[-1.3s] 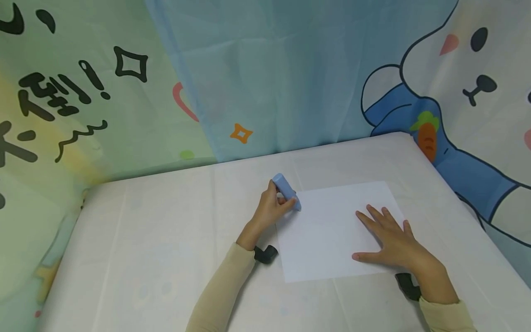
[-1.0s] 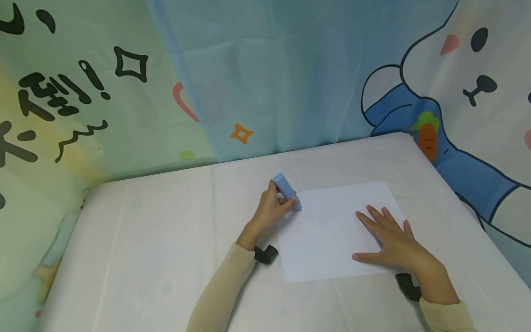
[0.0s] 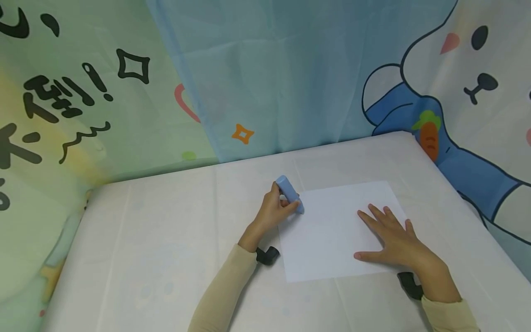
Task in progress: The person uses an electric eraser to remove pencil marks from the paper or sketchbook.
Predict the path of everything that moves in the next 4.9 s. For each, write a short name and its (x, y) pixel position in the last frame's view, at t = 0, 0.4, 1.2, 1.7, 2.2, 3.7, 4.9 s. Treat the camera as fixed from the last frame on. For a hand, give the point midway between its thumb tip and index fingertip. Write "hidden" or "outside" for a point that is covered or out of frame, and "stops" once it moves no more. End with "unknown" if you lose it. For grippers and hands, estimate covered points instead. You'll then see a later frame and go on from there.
light blue electric eraser: (290, 193) (290, 193) (292, 195) (293, 197) (295, 200) (299, 205) (284, 188)
left hand: (310, 194) (310, 195) (311, 196) (312, 199) (313, 201) (316, 206) (303, 189)

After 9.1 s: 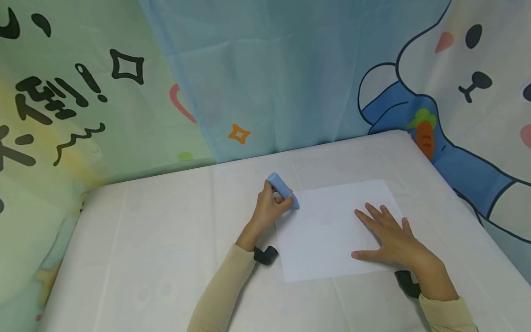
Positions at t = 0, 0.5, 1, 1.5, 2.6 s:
light blue electric eraser: (284, 189) (284, 190) (284, 190) (285, 190) (269, 197)
left hand: (303, 190) (304, 191) (304, 191) (305, 192) (290, 193)

